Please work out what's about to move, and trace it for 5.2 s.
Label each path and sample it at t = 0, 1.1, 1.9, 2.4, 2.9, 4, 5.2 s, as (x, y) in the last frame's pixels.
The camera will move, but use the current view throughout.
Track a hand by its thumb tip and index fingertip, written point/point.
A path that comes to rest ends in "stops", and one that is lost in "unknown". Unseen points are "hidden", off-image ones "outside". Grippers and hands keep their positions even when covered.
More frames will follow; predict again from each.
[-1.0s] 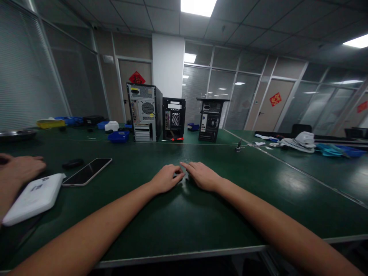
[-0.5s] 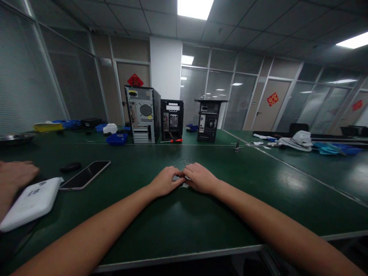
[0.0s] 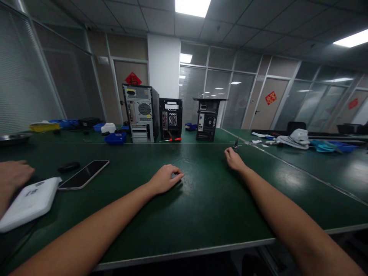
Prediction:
small retractable badge reel with clip: (175, 176) (175, 176) (175, 176) (174, 176) (183, 174) (182, 175) (175, 177)
right hand: (225, 152)/(223, 153) (236, 155)/(238, 156) (238, 157)/(236, 156) (230, 159)/(228, 153) (189, 178)/(180, 166) (186, 174)/(186, 172) (240, 151)/(239, 149)

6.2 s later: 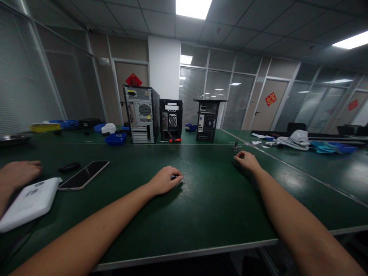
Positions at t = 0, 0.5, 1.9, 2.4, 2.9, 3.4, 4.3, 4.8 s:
right hand: (235, 157)/(237, 158) (232, 160)/(233, 157) (184, 183)/(183, 178) (219, 152)/(218, 153) (235, 149)/(233, 152) (235, 155)/(233, 154) (232, 158)/(233, 158) (229, 162)/(228, 155)

